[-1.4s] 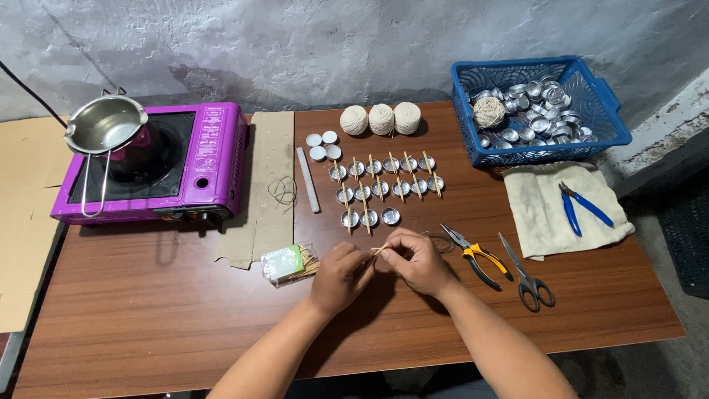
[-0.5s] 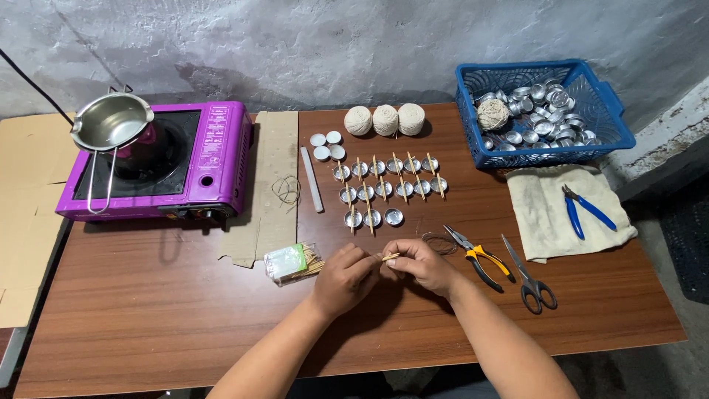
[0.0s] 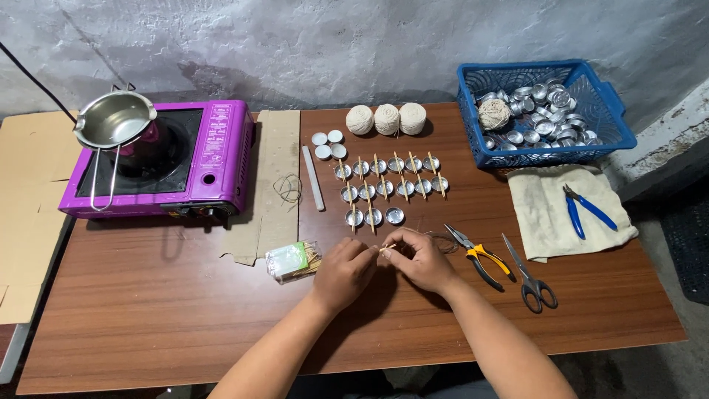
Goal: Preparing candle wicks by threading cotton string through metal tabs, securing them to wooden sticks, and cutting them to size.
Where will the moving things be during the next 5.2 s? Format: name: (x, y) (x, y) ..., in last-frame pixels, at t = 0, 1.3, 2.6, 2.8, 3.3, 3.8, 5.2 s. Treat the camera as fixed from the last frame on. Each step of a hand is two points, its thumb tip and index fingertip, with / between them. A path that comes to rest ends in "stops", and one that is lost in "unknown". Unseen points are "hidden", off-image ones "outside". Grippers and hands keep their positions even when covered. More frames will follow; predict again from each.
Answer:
small wooden sticks with wick: (385, 249) (376, 254) (381, 256) (381, 255) (379, 253) (374, 238) (383, 247)
coil of thin wire: (442, 244) (442, 244) (442, 244) (442, 244) (442, 244) (431, 241) (386, 268)
right hand: (385, 254)/(383, 249) (377, 255)/(373, 249) (382, 252)/(377, 250) (381, 250)/(378, 250) (381, 248)/(378, 248) (423, 223)/(428, 219) (390, 257)/(386, 234)

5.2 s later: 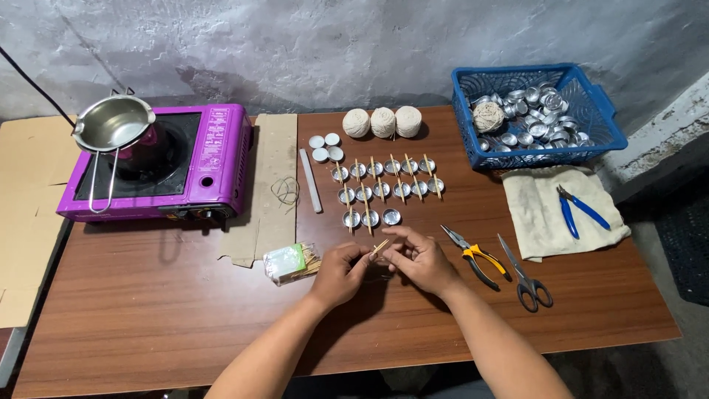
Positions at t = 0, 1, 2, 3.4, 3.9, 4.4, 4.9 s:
small wooden sticks with wick: (379, 247) (383, 256) (385, 253) (383, 253) (382, 252) (385, 257) (385, 260)
right hand: (386, 256)/(382, 234) (384, 265)/(375, 253) (381, 267)/(379, 255) (380, 258)/(375, 256) (380, 257)/(375, 254) (383, 263)/(381, 263) (384, 267)/(383, 267)

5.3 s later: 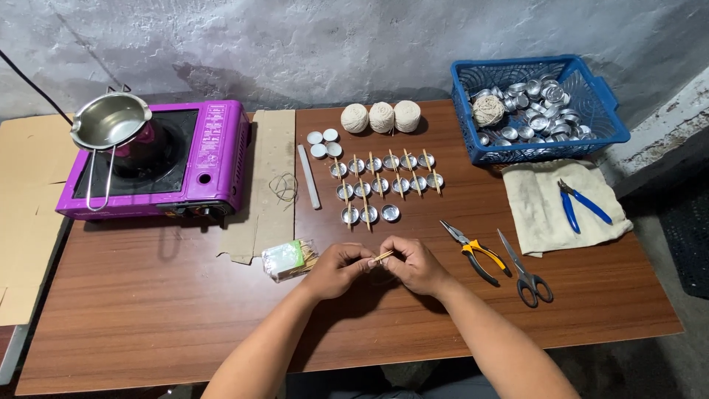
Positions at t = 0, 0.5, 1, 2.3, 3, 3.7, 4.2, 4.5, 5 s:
left hand: (376, 264)/(376, 269) (375, 264)/(375, 270) (375, 265)/(372, 272) (369, 252)/(367, 246) (366, 264)/(371, 262) (381, 261)/(369, 251) (380, 265)/(368, 253) (368, 259)/(367, 259) (369, 255)/(371, 252)
right hand: (381, 259)/(382, 263) (380, 260)/(380, 260) (381, 261)/(380, 262) (379, 254)/(378, 257) (378, 259)/(383, 264) (389, 243)/(389, 250) (381, 249)/(383, 250) (380, 257)/(380, 258) (378, 260)/(378, 264)

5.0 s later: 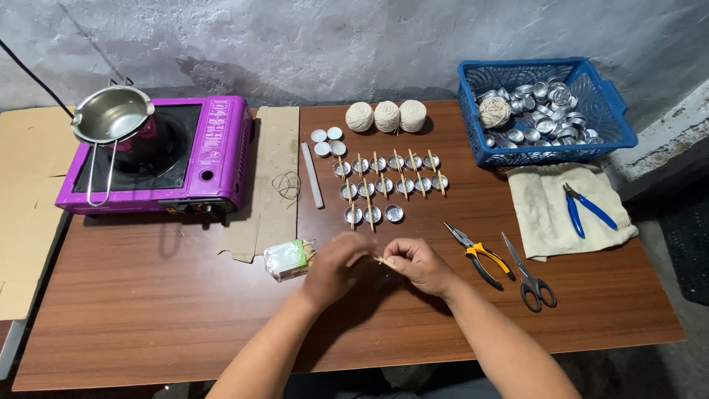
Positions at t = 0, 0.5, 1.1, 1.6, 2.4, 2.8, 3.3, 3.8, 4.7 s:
small wooden sticks with wick: (387, 263) (377, 263) (388, 247) (383, 245) (380, 265) (384, 248) (377, 258) (384, 243) (389, 265)
coil of thin wire: (387, 282) hidden hidden hidden (382, 294) (385, 264) hidden hidden (393, 298)
left hand: (374, 256)/(377, 252) (374, 244)/(375, 244) (391, 269)/(388, 257) (386, 261)/(375, 249) (367, 256)/(365, 262) (370, 254)/(368, 239) (377, 251)/(376, 248) (382, 260)/(378, 255) (367, 258)/(379, 257)
right hand: (383, 260)/(383, 265) (379, 259)/(382, 262) (394, 246)/(395, 248) (388, 247)/(388, 248) (378, 259)/(379, 265) (386, 249)/(385, 250) (379, 259)/(380, 259) (388, 247)/(389, 247) (387, 261)/(389, 267)

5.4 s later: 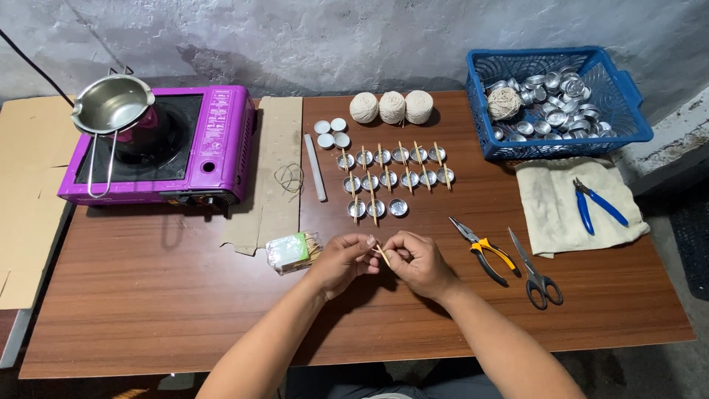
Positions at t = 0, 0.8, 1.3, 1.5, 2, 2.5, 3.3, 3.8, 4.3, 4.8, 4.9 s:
small wooden sticks with wick: (382, 255) (385, 245) (383, 242) (384, 247) (384, 244) (383, 239) (387, 248) (391, 254) stops
coil of thin wire: hidden hidden hidden hidden (392, 253) (402, 252) (408, 260) stops
black-handled scissors: (534, 275) (534, 275) (534, 275) (534, 275) (534, 275) (534, 275) (550, 285) (453, 310) (434, 304) (439, 312) (439, 312)
left hand: (375, 238)/(379, 245) (385, 260)/(388, 252) (386, 258)/(375, 247) (383, 255)/(363, 247) (380, 256)/(362, 250) (380, 252)/(366, 245) (382, 262)/(370, 257) stops
right hand: (384, 254)/(382, 254) (390, 245)/(390, 245) (388, 246)/(390, 247) (388, 249)/(388, 248) (393, 255)/(390, 236) (465, 225)/(464, 218) (546, 302)/(553, 279) (452, 339)/(449, 310) (444, 317)/(420, 301) (453, 329)/(418, 304) (439, 329)/(417, 301)

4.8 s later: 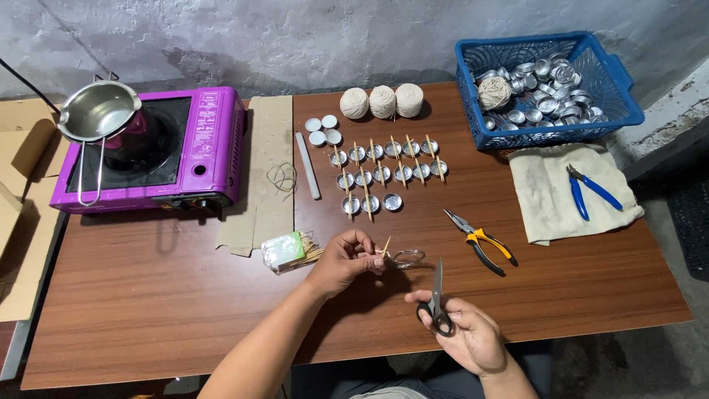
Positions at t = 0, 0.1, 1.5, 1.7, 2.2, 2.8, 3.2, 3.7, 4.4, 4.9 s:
small wooden sticks with wick: (385, 247) (385, 247) (393, 258) (396, 261) (397, 263) (397, 265) (391, 253) (383, 243) stops
coil of thin wire: (407, 258) (405, 257) (414, 262) (415, 261) (416, 265) (414, 263) (403, 266) (399, 273) stops
black-handled scissors: (435, 303) (435, 303) (409, 296) (409, 296) (409, 295) (408, 295) (416, 294) (535, 259) (534, 258) (529, 235)
left hand: (380, 260)/(371, 255) (380, 260)/(370, 255) (386, 269)/(375, 263) (388, 272)/(376, 265) (389, 273)/(376, 268) (389, 273)/(375, 268) (384, 265)/(370, 261) (380, 258)/(370, 252) stops
right hand: (451, 319)/(415, 296) (437, 320)/(414, 293) (411, 315)/(390, 303) (410, 313)/(388, 304) (409, 310)/(389, 303) (401, 312)/(389, 303) (407, 313)/(397, 299) (518, 275)/(545, 277) (521, 284)/(544, 274) (470, 255)/(467, 245)

